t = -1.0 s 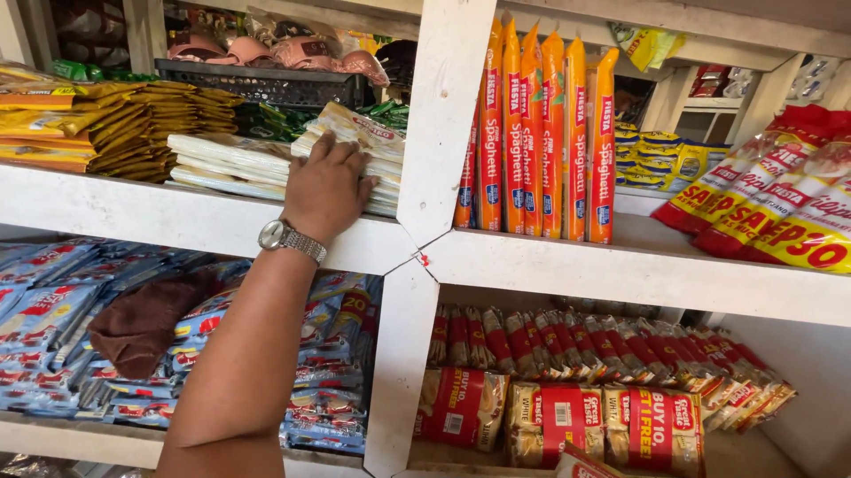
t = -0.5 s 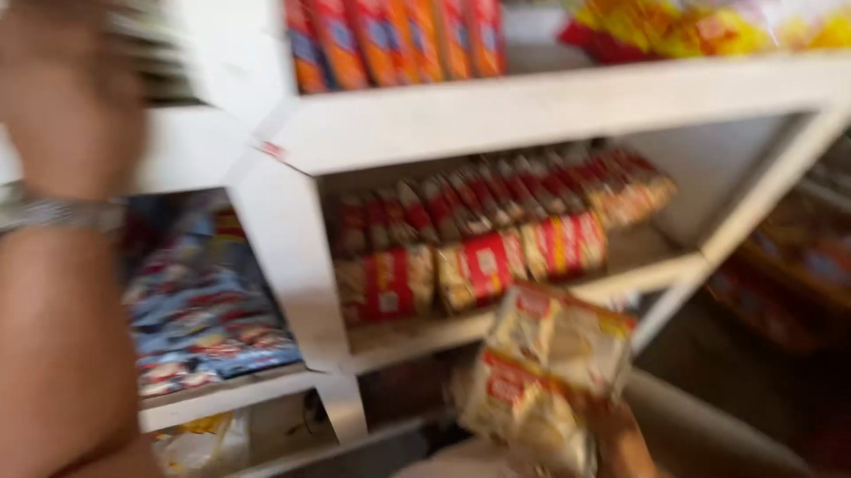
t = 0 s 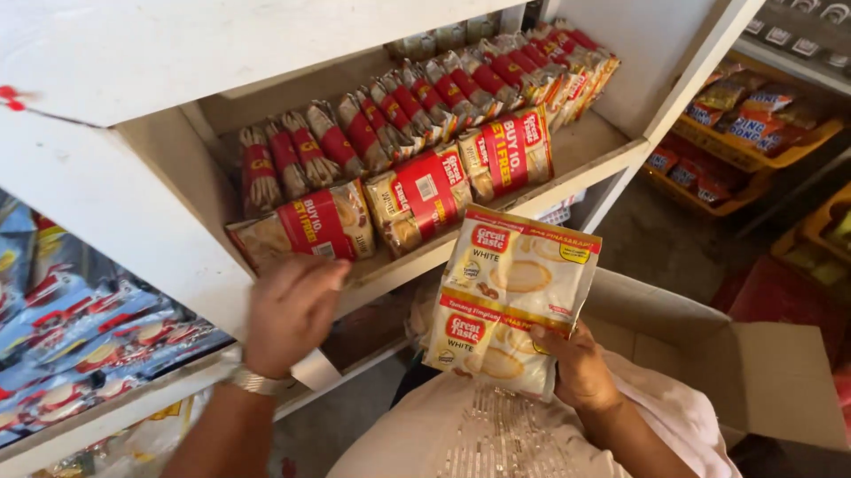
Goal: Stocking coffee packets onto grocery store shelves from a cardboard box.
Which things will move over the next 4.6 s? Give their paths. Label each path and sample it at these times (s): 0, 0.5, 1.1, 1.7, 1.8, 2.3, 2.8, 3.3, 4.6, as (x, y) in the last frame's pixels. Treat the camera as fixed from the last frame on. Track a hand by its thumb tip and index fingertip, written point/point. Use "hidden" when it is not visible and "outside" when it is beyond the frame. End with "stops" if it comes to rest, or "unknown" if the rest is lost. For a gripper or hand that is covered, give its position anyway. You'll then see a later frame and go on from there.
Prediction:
white Great Taste coffee sachet strip: (511, 300) (515, 307) (510, 341) (563, 340) (573, 343) (590, 267) (605, 135) (583, 147) (577, 147)
open brown cardboard box: (685, 352) (685, 352) (685, 352) (685, 352) (685, 352) (685, 352) (685, 352) (685, 352) (616, 360)
left hand: (331, 283)/(345, 265) (448, 333)/(454, 293) (469, 342)/(476, 301) (507, 336)/(508, 321) (520, 338)/(520, 323) (543, 269)/(539, 261) (570, 151)/(557, 153) (556, 173)/(549, 145) (544, 223)/(550, 206)
right hand: (536, 337)/(531, 308) (534, 346)/(529, 325) (542, 330)/(539, 313) (588, 334)/(589, 306) (598, 342)/(605, 304) (674, 346)/(666, 324) (651, 353)/(638, 339) (653, 352)/(636, 340) (605, 462)/(601, 455)

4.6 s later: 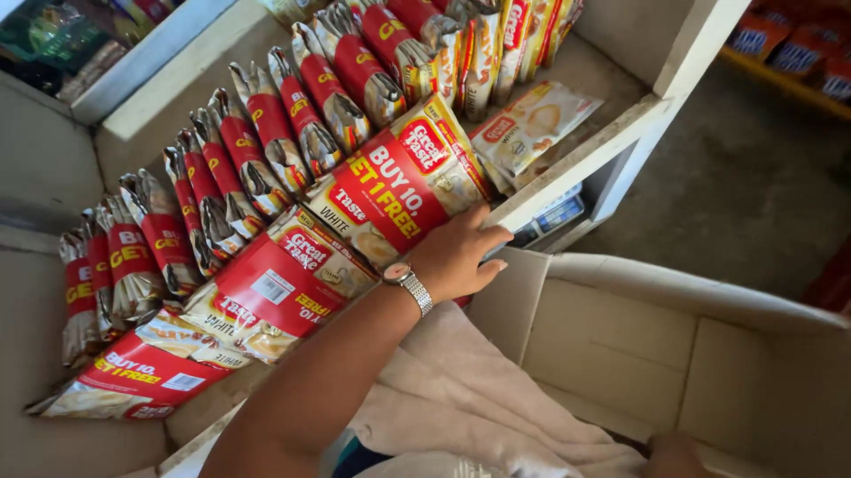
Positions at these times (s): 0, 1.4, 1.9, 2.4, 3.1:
open brown cardboard box: (665, 365) outside (811, 137) (844, 201) (844, 201)
left hand: (498, 266)/(506, 237) (503, 252)/(507, 236) (505, 259)/(512, 242) (512, 266)/(518, 251) (491, 243)/(497, 224)
right hand: outside/(647, 470) outside (784, 272)/(799, 277) outside outside/(648, 464)

